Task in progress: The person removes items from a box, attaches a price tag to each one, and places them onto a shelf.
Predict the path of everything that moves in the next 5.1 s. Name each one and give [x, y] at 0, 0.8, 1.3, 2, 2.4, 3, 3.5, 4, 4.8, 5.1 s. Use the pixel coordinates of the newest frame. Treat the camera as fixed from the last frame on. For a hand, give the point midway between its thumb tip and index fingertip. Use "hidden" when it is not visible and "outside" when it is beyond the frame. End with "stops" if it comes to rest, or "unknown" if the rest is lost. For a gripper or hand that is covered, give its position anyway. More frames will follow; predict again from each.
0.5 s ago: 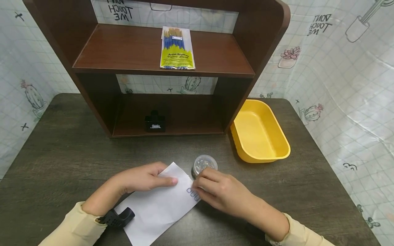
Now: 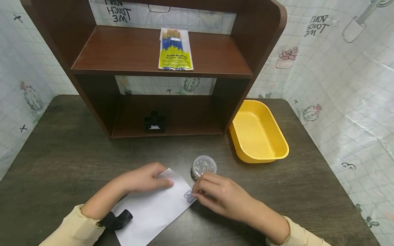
small paper clip: [194, 193] [199, 194] [201, 193] [206, 185] [206, 184] [205, 182] [206, 182] [205, 182] [207, 183] hidden
left hand: [178, 185] [172, 179] [179, 170] [203, 161] [209, 163] unknown
right hand: [201, 195] [211, 195] [212, 193] [216, 186] [217, 185] [215, 185] [215, 185] [215, 185] [218, 184] [218, 179]

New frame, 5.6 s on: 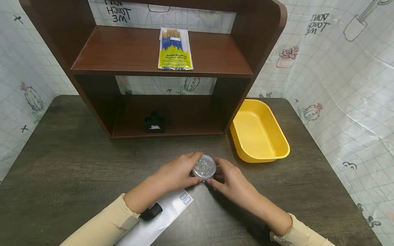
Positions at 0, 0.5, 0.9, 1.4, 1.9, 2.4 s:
small round clear plastic container: [204, 168] [204, 168] [201, 155] [197, 128] [196, 119] [196, 120]
left hand: [210, 167] [209, 166] [205, 154] [200, 127] [199, 117] [199, 117]
right hand: [215, 170] [215, 169] [215, 157] [212, 133] [209, 121] [210, 121]

